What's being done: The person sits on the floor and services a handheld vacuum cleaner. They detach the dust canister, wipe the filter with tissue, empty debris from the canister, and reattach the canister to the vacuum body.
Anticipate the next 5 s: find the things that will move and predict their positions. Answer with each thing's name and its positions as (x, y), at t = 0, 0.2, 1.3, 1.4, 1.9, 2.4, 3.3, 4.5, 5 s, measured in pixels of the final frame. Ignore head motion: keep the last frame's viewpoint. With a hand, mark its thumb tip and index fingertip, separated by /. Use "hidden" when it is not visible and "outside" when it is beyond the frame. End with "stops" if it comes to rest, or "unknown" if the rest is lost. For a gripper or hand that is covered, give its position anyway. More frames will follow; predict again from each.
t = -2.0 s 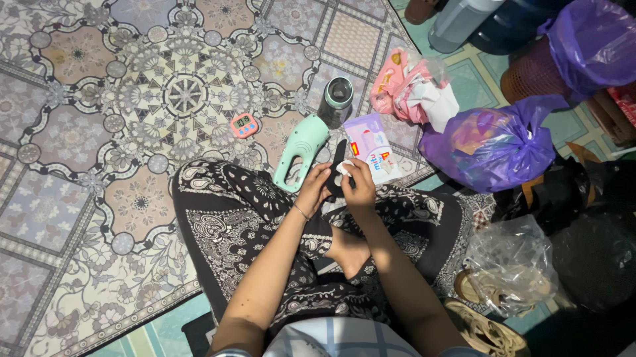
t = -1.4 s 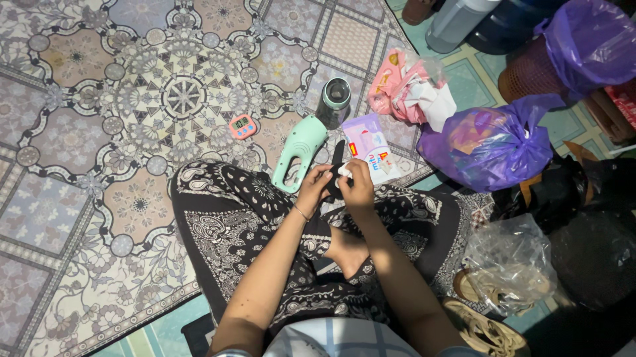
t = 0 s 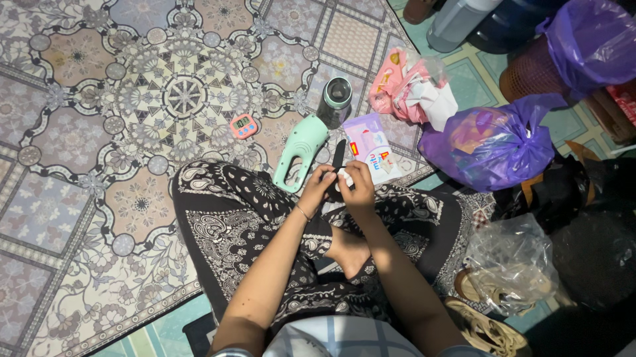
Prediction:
right hand: (341, 176)/(346, 171) (343, 174)/(351, 172) (345, 177)/(354, 175) (346, 177)/(354, 175) (350, 171)/(357, 170) (351, 174)/(359, 172) (343, 177)/(348, 174) (342, 176)/(350, 169) (348, 173)/(356, 170)

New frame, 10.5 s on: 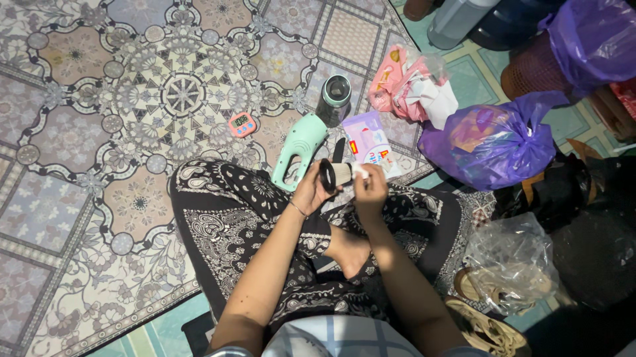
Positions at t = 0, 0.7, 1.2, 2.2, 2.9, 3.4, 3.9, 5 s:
black-rimmed vacuum filter: (335, 175) (322, 179) (325, 181) (321, 185) (325, 172) (331, 175) (333, 174) (334, 179)
crumpled white tissue: (360, 172) (332, 183) (342, 176) (338, 181) (355, 176) (346, 170) (335, 172) hidden
right hand: (359, 175)/(360, 168) (333, 190)/(331, 180) (344, 181)/(345, 173) (338, 188)/(339, 176) (354, 175)/(356, 168) (347, 174)/(351, 168) (336, 179)/(337, 171) (335, 179)/(329, 176)

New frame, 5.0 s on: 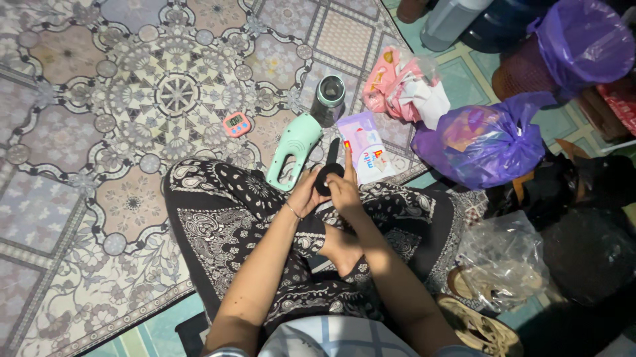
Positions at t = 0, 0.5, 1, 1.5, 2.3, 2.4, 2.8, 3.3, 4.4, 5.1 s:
black-rimmed vacuum filter: (329, 179) (329, 180) (329, 181) (330, 182) (329, 181) (327, 180) (325, 179) (318, 176) (330, 176) (315, 172)
crumpled white tissue: hidden hidden hidden hidden (330, 183) (327, 182) (325, 182) (364, 176) (345, 173) (326, 185)
left hand: (320, 163)/(333, 166) (322, 163)/(332, 165) (320, 165)/(333, 167) (324, 165)/(332, 168) (322, 162)/(327, 166) (318, 160)/(326, 163) (316, 159)/(332, 161) (310, 157)/(334, 167) (319, 159)/(332, 155) (302, 152)/(319, 159)
right hand: (330, 180)/(324, 176) (324, 178)/(322, 172) (325, 180)/(323, 174) (325, 179)/(323, 175) (324, 179)/(323, 173) (328, 178)/(324, 174) (324, 187)/(325, 177) (356, 168)/(357, 168) (341, 172)/(346, 167) (324, 185)/(325, 181)

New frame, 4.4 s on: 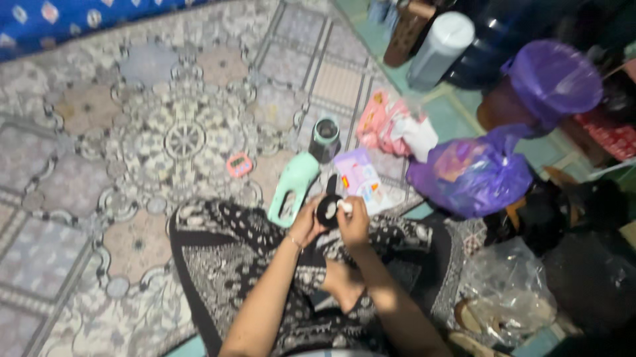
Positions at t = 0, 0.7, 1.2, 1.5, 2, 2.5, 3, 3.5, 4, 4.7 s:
black-rimmed vacuum filter: (330, 210) (316, 207) (318, 206) (321, 211) (321, 214) (324, 216) (324, 215) (324, 218) (324, 217) (331, 213)
crumpled white tissue: (345, 206) (327, 219) (332, 216) (342, 206) (330, 208) (333, 200) (333, 204) (333, 204) (332, 207) (345, 202)
left hand: (318, 194)/(332, 190) (303, 188)/(319, 194) (304, 190)/(316, 198) (310, 192)/(318, 198) (316, 191)/(327, 202) (322, 192)/(328, 203) stops
right hand: (341, 206)/(345, 201) (325, 219)/(325, 215) (327, 218)/(330, 212) (337, 205)/(338, 198) (325, 213)/(327, 204) (328, 208)/(325, 201) (329, 209)/(327, 203) (328, 210)/(325, 204) (329, 208)/(330, 203) (341, 203)/(341, 196)

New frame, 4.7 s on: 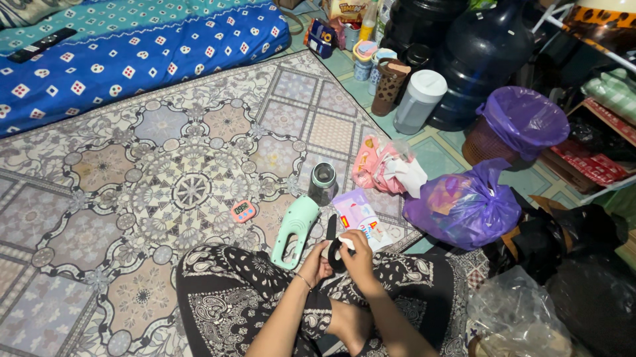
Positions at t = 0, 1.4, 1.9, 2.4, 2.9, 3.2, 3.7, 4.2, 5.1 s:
black-rimmed vacuum filter: (334, 255) (327, 245) (327, 250) (325, 247) (328, 249) (328, 252) (325, 251) (323, 248) (326, 241)
left hand: (328, 234)/(331, 245) (337, 239)/(329, 225) (333, 238)/(321, 230) (336, 240)/(324, 232) (337, 241)/(327, 232) (336, 241)/(326, 235) (330, 238)/(323, 234) (321, 234)/(320, 231) (316, 234)/(316, 233)

